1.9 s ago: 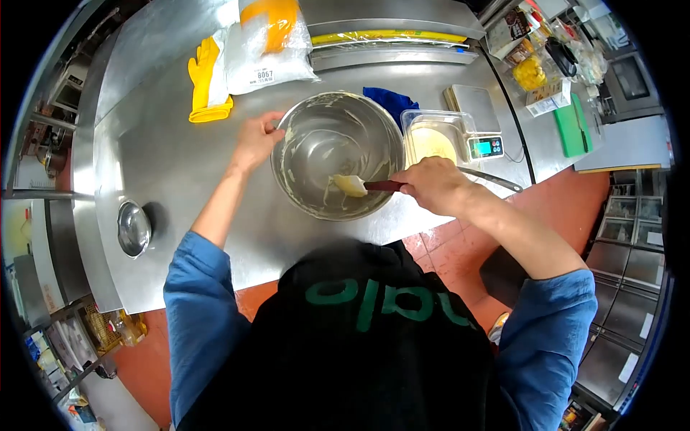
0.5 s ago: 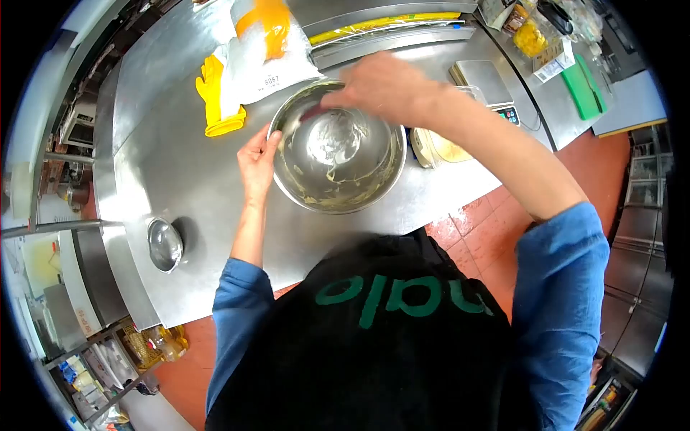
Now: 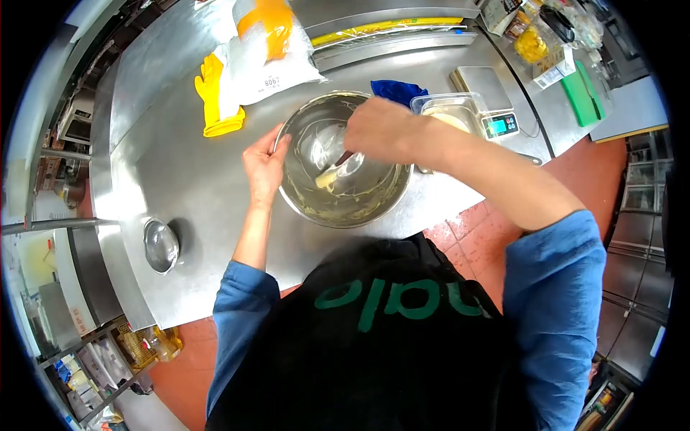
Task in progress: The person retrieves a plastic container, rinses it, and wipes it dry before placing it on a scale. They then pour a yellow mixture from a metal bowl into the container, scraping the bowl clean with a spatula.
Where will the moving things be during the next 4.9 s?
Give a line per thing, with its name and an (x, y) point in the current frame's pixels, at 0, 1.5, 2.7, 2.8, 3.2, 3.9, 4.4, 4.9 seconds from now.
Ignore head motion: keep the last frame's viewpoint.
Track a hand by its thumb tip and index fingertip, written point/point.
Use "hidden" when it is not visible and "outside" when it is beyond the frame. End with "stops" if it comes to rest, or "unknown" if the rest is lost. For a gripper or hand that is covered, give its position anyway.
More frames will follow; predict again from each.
large steel mixing bowl: (342, 158) (335, 151) (341, 139) (341, 139) (341, 140) (340, 142) (342, 133) (322, 111)
white spatula with maroon handle: (344, 158) (370, 177) (474, 161) (487, 159) (473, 163) (478, 162) (419, 115) (336, 191)
left hand: (288, 137)/(284, 124) (282, 169)/(276, 141) (283, 148)/(273, 141) (283, 147)/(273, 140) (285, 150)/(274, 142) (282, 160)/(272, 140) (268, 150)/(259, 111) (253, 138)/(244, 100)
right hand: (364, 139)/(361, 141) (404, 206)/(388, 178) (483, 214)/(489, 191) (490, 213)/(499, 191) (488, 216)/(491, 193) (488, 214)/(494, 193) (469, 162)/(443, 128) (376, 222)/(366, 201)

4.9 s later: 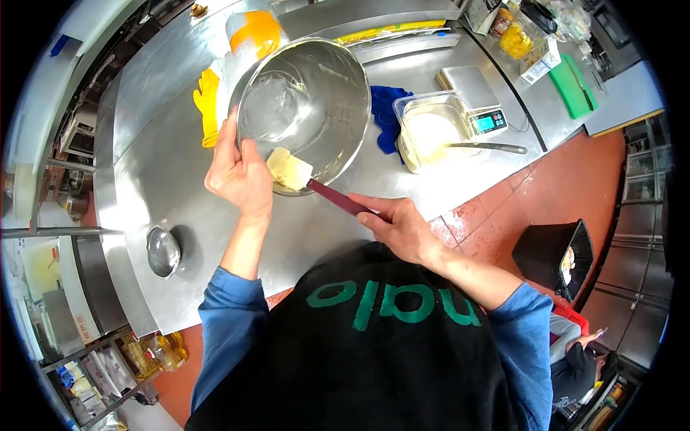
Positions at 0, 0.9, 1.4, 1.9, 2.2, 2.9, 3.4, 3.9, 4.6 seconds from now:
large steel mixing bowl: (303, 114) (318, 145) (321, 148) (321, 148) (319, 147) (306, 176) (293, 170) (320, 158) (320, 158)
white spatula with maroon handle: (321, 189) (462, 154) (469, 147) (462, 155) (454, 144) (355, 173) (376, 160) (383, 158) (437, 139)
left hand: (243, 142)/(233, 108) (269, 170)/(256, 155) (275, 173)/(260, 161) (274, 171)/(261, 164) (269, 175)/(258, 170) (257, 200)/(246, 176) (242, 199)/(235, 176) (263, 168)/(249, 157) (441, 172)/(442, 173)
right hand: (359, 216)/(350, 197) (478, 205)/(481, 182) (480, 206)/(481, 182) (484, 201)/(486, 180) (484, 190)/(474, 174) (412, 202)/(395, 189) (440, 201)/(418, 182) (438, 202)/(414, 190) (516, 147)/(517, 129)

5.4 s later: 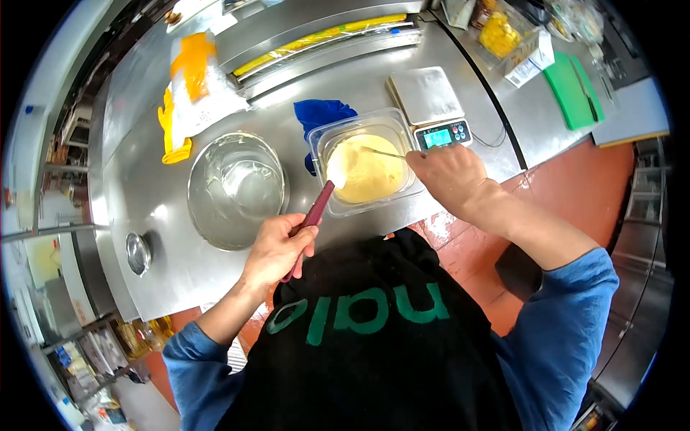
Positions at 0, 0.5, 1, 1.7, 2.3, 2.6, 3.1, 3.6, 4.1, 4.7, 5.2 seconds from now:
white spatula with maroon handle: (323, 197) (327, 201) (326, 196) (322, 188) (319, 182) (318, 184) (311, 186) (317, 186) (323, 190) (325, 188) (319, 190)
metal ladle with black handle: (396, 155) (403, 168) (394, 185) (394, 185) (400, 186) (405, 180) (407, 179) (407, 184) (392, 197) (404, 194) (394, 197)
left hand: (314, 227)/(319, 232) (316, 216)/(321, 220) (311, 203)/(323, 210) unknown
right hand: (438, 172)/(425, 159) (460, 207)/(456, 194) (454, 221)/(448, 200) (461, 224)/(453, 199) (463, 228)/(459, 204) (469, 226)/(465, 203) (468, 222)/(465, 199) (464, 222)/(462, 199) (462, 231)/(462, 209) stops

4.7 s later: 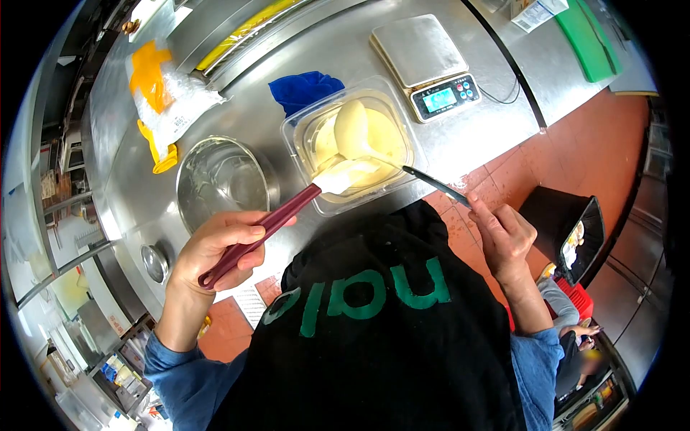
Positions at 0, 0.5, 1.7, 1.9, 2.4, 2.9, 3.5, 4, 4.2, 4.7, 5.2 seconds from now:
white spatula with maroon handle: (302, 199) (296, 201) (277, 198) (288, 206) (296, 190) (287, 201) (289, 199) (294, 204) (284, 199) (278, 203) (265, 198)
metal ladle with black handle: (406, 169) (395, 176) (416, 164) (417, 159) (395, 189) (412, 171) (406, 171) (383, 185) (398, 167) (406, 162) (405, 172)
left hand: (260, 228)/(289, 221) (256, 230)/(282, 224) (249, 253)/(264, 224) (257, 265)/(265, 216) (260, 250)/(273, 201) (249, 255)/(261, 208) (249, 257)/(262, 209) (248, 256)/(266, 214) (240, 255)/(256, 209) (233, 259)/(247, 213) (227, 255)/(235, 207)
right hand: (476, 216)/(475, 197) (471, 218)/(470, 200) (483, 215)/(482, 194) (485, 214)/(486, 192) (474, 227)/(471, 210) (482, 214)/(483, 197) (475, 209)/(474, 194) (459, 212)/(454, 196) (468, 204)/(465, 186) (481, 204)/(480, 185) (477, 210)/(476, 192)

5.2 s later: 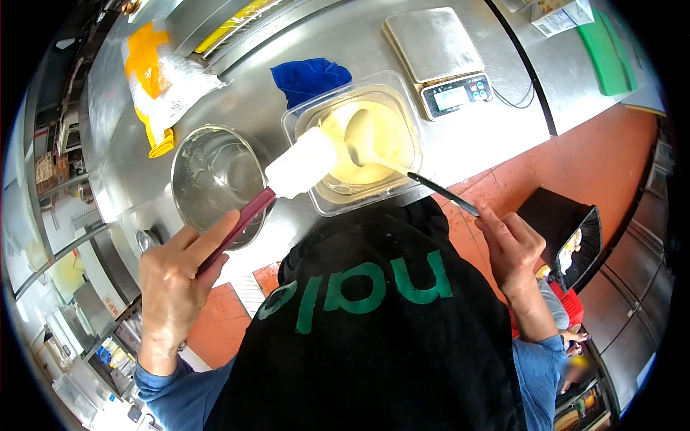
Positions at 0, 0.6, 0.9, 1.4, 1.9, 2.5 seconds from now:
white spatula with maroon handle: (263, 200) (287, 217) (290, 221) (276, 212) (266, 201) (247, 174)
metal ladle with black handle: (411, 175) (410, 162) (407, 160) (407, 167) (409, 169) (394, 189)
left hand: (222, 259)/(231, 212) (240, 272)/(256, 228) (244, 279)/(258, 232) (239, 273)/(245, 225) (230, 268)/(233, 221) (218, 242)/(217, 195)
right hand: (482, 220)/(483, 203) (487, 220)/(489, 199) (481, 218)/(483, 198) (472, 217)/(472, 195) (475, 220)/(476, 200) (485, 213)/(486, 189)

